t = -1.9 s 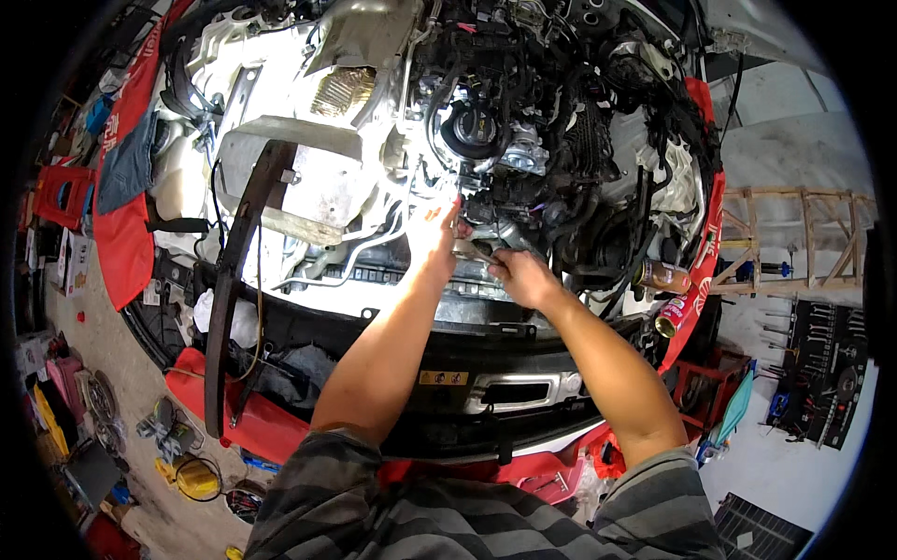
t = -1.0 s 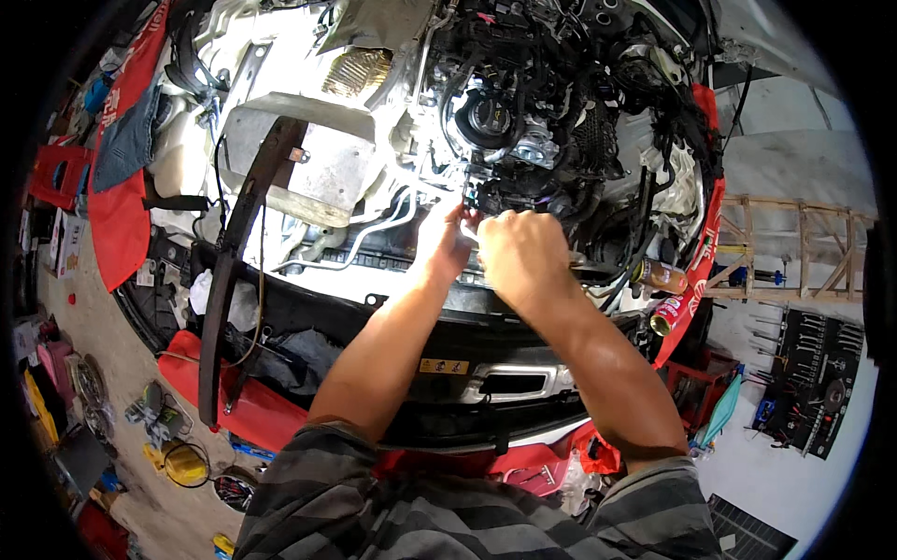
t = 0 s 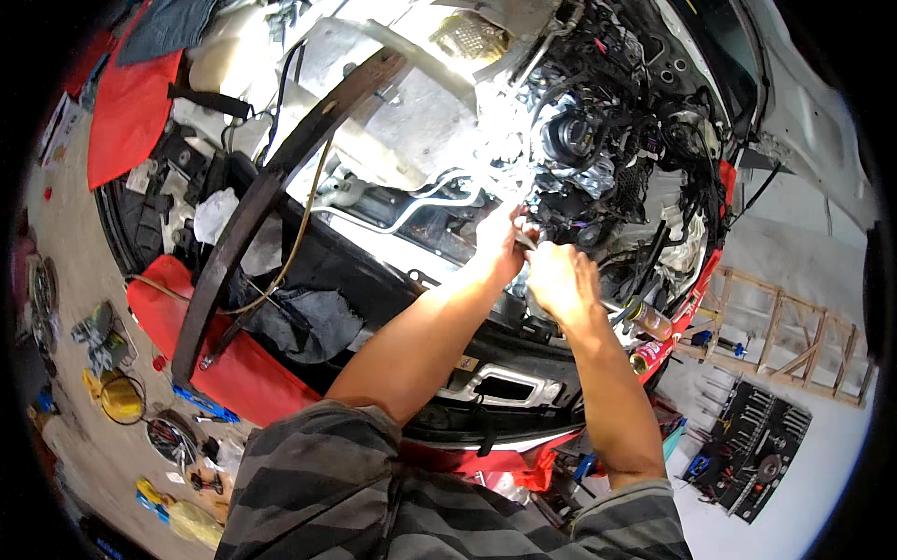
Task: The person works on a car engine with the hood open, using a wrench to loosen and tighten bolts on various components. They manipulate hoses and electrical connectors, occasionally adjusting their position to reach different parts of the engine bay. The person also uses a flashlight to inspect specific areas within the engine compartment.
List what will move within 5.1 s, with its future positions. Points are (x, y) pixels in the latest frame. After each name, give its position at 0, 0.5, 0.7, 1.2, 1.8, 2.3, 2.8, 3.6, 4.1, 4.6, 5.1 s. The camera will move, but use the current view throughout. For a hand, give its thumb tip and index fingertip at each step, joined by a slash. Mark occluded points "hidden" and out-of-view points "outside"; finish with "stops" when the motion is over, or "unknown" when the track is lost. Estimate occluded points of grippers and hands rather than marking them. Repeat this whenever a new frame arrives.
long silver ratchet wrench: (561, 273) (565, 262) (568, 257) (556, 255) (542, 269) (565, 270) (526, 240) (556, 263) (518, 246) (552, 263) (546, 253)
left hand: (515, 199)/(523, 209) (540, 194)/(540, 207) (534, 194)/(533, 199) (520, 196)/(525, 194) (515, 202)/(519, 210) (515, 200)/(513, 201) (510, 193)/(514, 202) (504, 203)/(505, 214) (513, 193)/(516, 205) (510, 196)/(506, 201) (496, 199)/(498, 207)
right hand: (534, 255)/(545, 265) (550, 254)/(559, 256) (549, 246)/(565, 252) (535, 238)/(546, 248) (530, 259)/(536, 262) (529, 297)/(543, 283) (543, 240)/(530, 246) (538, 235)/(520, 227) (513, 228)/(509, 227) (540, 234)/(529, 228) (527, 231)/(514, 228)

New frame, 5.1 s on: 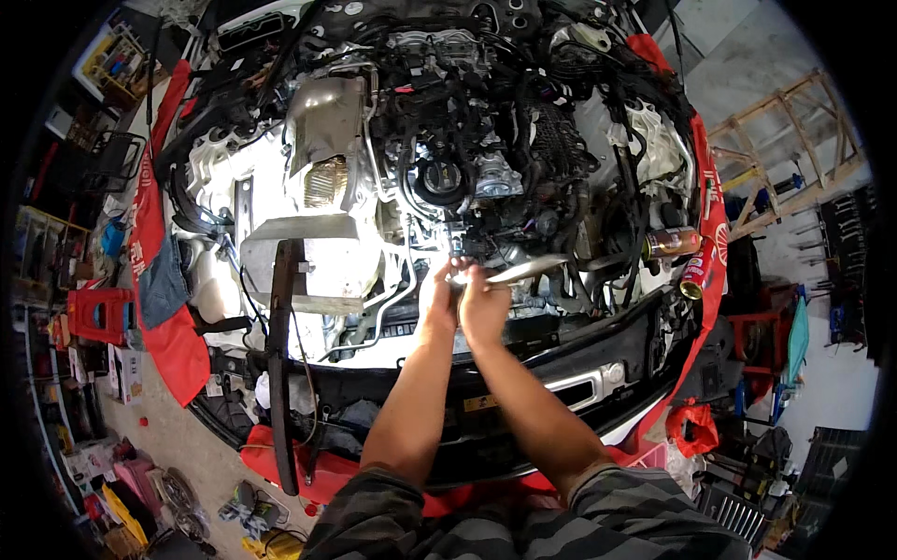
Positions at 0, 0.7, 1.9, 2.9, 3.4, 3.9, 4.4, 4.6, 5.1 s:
right hand: (476, 271)/(467, 275) (472, 278)/(464, 278) (493, 272)/(482, 266) (483, 269)/(472, 265) (468, 268)/(465, 262) (497, 262)/(483, 273) (514, 269)/(503, 278) (494, 268)/(489, 281) (522, 268)/(512, 278)

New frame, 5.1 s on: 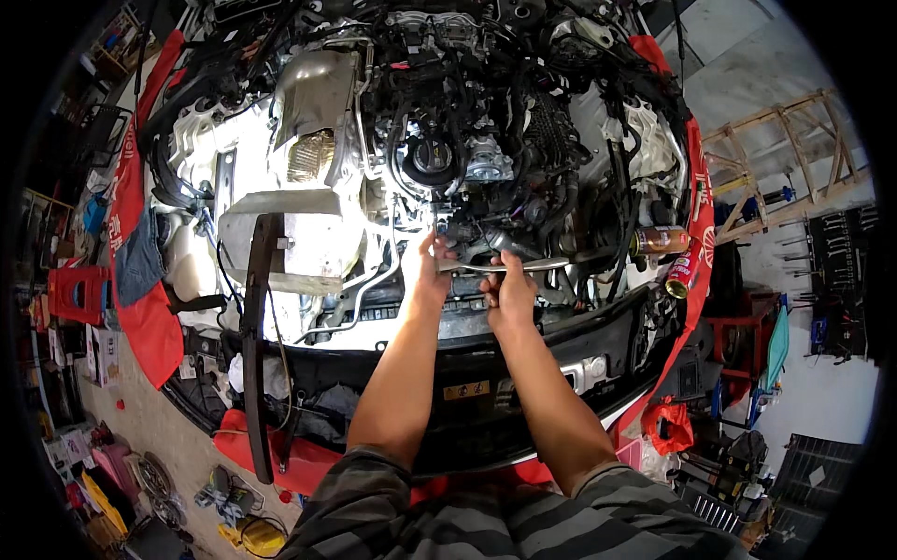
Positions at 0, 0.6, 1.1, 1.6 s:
long silver ratchet wrench: (505, 267) (505, 265) (481, 257) (501, 257)
right hand: (507, 254)/(495, 263) (505, 249)/(495, 258) (457, 260)/(456, 265) (479, 252)/(471, 267)

